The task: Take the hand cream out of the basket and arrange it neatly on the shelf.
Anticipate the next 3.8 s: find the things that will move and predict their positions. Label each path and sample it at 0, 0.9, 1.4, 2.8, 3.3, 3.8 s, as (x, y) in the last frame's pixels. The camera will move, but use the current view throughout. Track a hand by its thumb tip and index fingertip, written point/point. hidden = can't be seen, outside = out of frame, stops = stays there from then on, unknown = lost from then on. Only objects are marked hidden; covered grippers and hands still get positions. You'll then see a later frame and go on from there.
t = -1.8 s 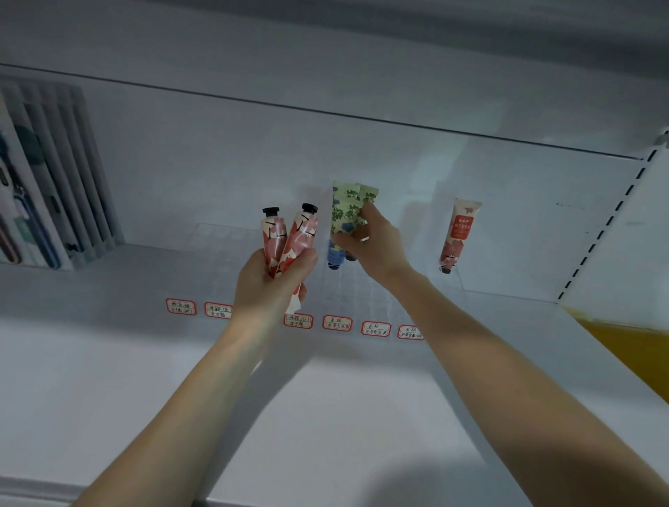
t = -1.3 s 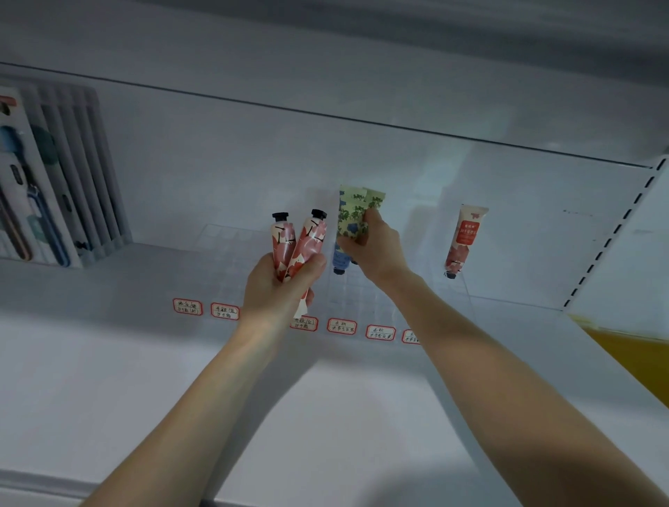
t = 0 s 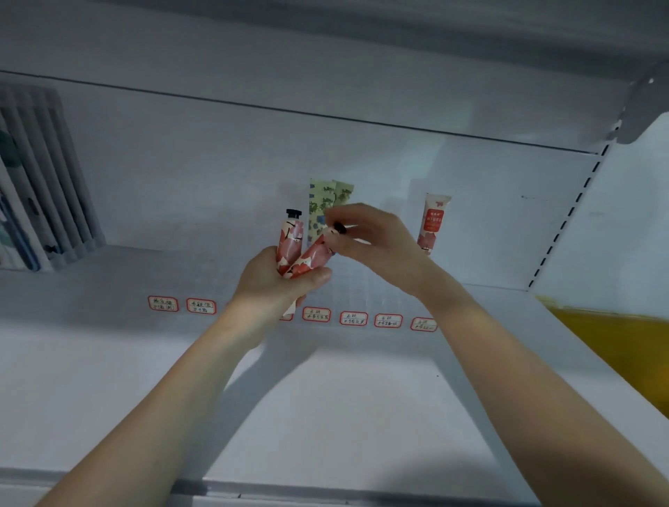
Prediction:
pink hand cream tube with red label: (314, 257) (434, 255) (477, 211) (416, 226) (414, 227) (420, 226)
pink hand cream tube with red label: (290, 247) (376, 250) (366, 254) (352, 257) (350, 259) (352, 263)
left hand: (328, 267)/(313, 266) (403, 255)/(394, 259) (369, 236)/(378, 253) (358, 240)/(368, 257) (356, 243)/(366, 258) (358, 246)/(369, 260)
right hand: (329, 237)/(321, 217) (423, 273)/(426, 272) (451, 221)/(457, 221) (427, 209)/(422, 212) (396, 212)/(408, 201) (403, 217)/(411, 204)

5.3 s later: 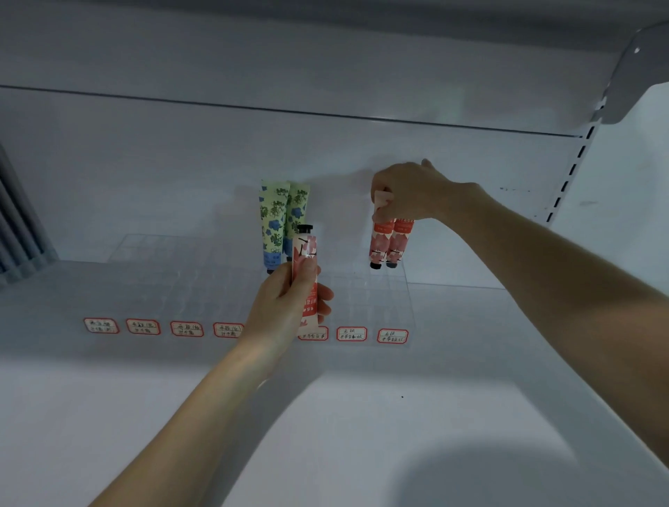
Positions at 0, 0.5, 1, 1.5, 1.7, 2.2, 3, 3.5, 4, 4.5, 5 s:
pink hand cream tube with red label: (305, 275) (302, 274) (311, 277) (379, 299) (374, 281) (456, 226) (409, 246) (408, 244) (406, 245) (406, 246) (416, 243)
left hand: (311, 256)/(324, 271) (313, 258)/(324, 273) (323, 257)/(329, 276) (368, 300)/(367, 274) (346, 263)/(341, 245) (402, 339)/(401, 331) (413, 423)/(401, 399) (410, 420)/(388, 402) (411, 422)/(392, 402) (413, 421)/(400, 403) (412, 415)/(413, 388)
right hand: (370, 210)/(375, 195) (370, 210)/(375, 194) (369, 170)/(370, 164) (385, 247)/(379, 240) (401, 285)/(396, 269) (422, 229)/(434, 229) (398, 247)/(409, 250) (398, 245)/(407, 247) (394, 249)/(403, 250) (396, 248)/(405, 249) (374, 178)/(396, 176)

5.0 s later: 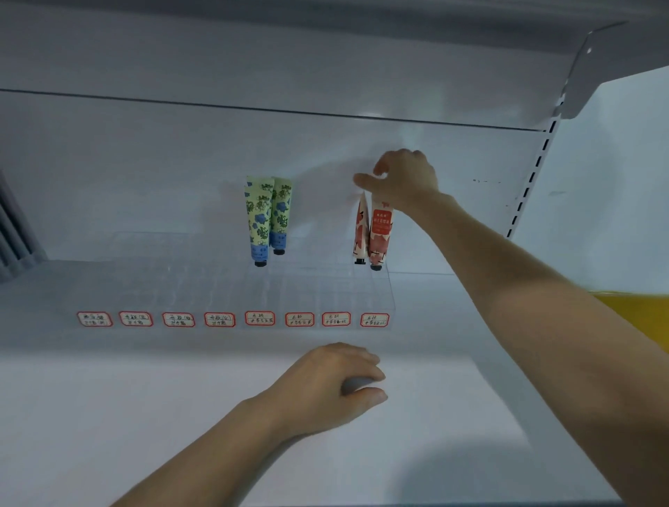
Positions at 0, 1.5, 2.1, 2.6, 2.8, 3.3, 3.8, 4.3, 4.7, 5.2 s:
left hand: (391, 388)/(393, 365) (389, 387)/(392, 364) (388, 388)/(386, 367) (382, 385)/(378, 366) (382, 385)/(378, 368) (380, 383)/(367, 375) (323, 403)/(309, 406) outside outside outside
right hand: (354, 173)/(375, 171) (351, 200)/(350, 191) (356, 200)/(356, 196) (361, 197)/(364, 196) (361, 197)/(362, 194) (362, 165)/(356, 169) (366, 235)/(370, 251) outside outside outside

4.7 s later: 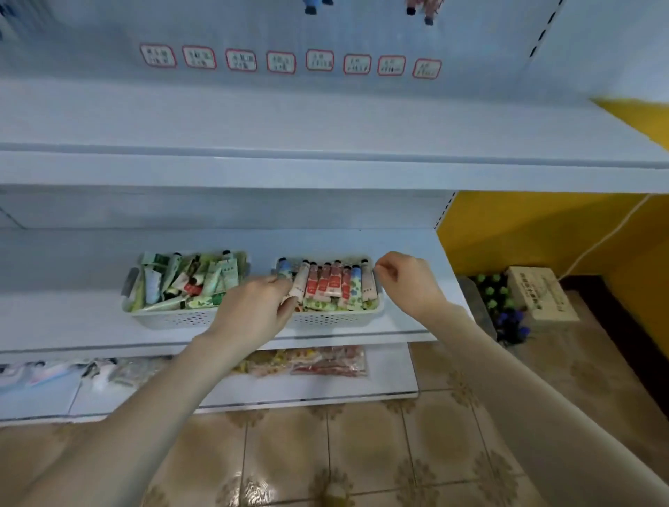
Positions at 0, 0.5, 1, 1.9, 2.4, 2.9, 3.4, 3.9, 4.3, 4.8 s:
green and blue floral hand cream tube: (355, 286) (355, 286) (352, 277) (359, 263) (365, 63) outside outside outside outside outside
pink hand cream tube with red label: (299, 283) (299, 283) (305, 269) (265, 241) (221, 60) outside outside outside outside outside
green and blue floral hand cream tube: (283, 269) (283, 269) (294, 266) (237, 243) (177, 42) outside outside outside outside outside
left hand: (295, 292)/(285, 294) (302, 281)/(289, 276) (291, 280)/(286, 269) (280, 258)/(258, 248) (245, 90)/(211, 77) outside outside outside outside outside
right hand: (380, 263)/(379, 270) (358, 280)/(364, 282) (347, 281)/(355, 281) (358, 263)/(357, 249) (368, 63)/(373, 49) outside outside outside outside outside

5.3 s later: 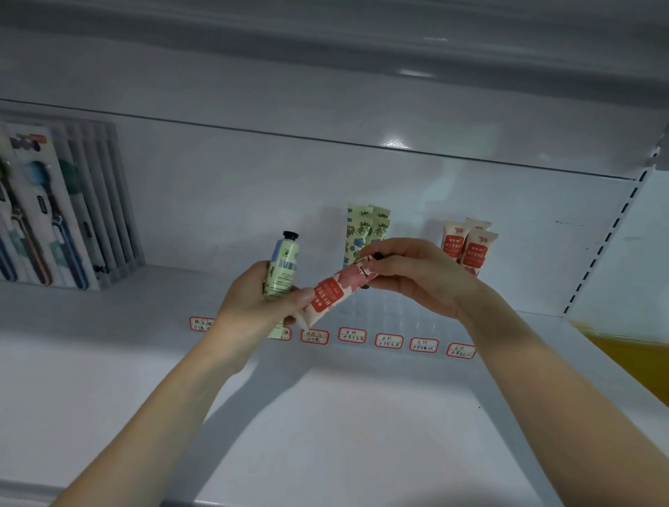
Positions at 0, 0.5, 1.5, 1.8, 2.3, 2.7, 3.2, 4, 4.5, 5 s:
pink hand cream tube with red label: (337, 290) (376, 305) (453, 256) stops
green and blue floral hand cream tube: (280, 276) (314, 266) (370, 327) (369, 326) (369, 328) (371, 326) (373, 329) (356, 334) (389, 240) (359, 254)
left hand: (311, 288)/(299, 276) (333, 269)/(326, 275) (375, 325)/(371, 338) (373, 325)/(370, 336) (373, 326)/(367, 336) (372, 325)/(369, 335) (379, 329)/(376, 329) (344, 324)/(342, 309) (345, 393)/(325, 389) (337, 392)/(324, 391)
right hand: (365, 267)/(359, 260) (381, 322)/(380, 316) (450, 266)/(452, 277) (453, 272)/(454, 277) (448, 270)/(451, 270) (449, 270)/(449, 273) (466, 264)/(460, 276) (382, 350)/(381, 337) (372, 255)/(375, 253) (357, 270)/(365, 273)

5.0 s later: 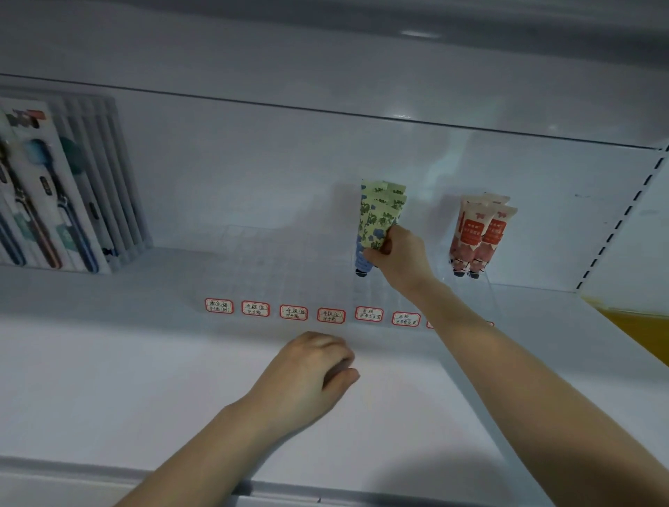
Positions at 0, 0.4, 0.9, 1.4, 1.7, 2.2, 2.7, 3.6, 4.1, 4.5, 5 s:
pink hand cream tube with red label: hidden hidden hidden outside outside outside outside outside outside outside (532, 373)
bunch of pink hand cream tubes: hidden hidden hidden outside outside outside outside outside outside outside (348, 389)
left hand: (359, 370)/(344, 368) (358, 369)/(345, 367) (355, 367)/(343, 377) outside outside outside outside outside outside outside (383, 401)/(367, 403)
right hand: (372, 249)/(381, 252) (368, 247)/(376, 248) (375, 254)/(380, 263) (425, 385)/(417, 381) outside outside outside outside outside outside (566, 314)/(552, 324)

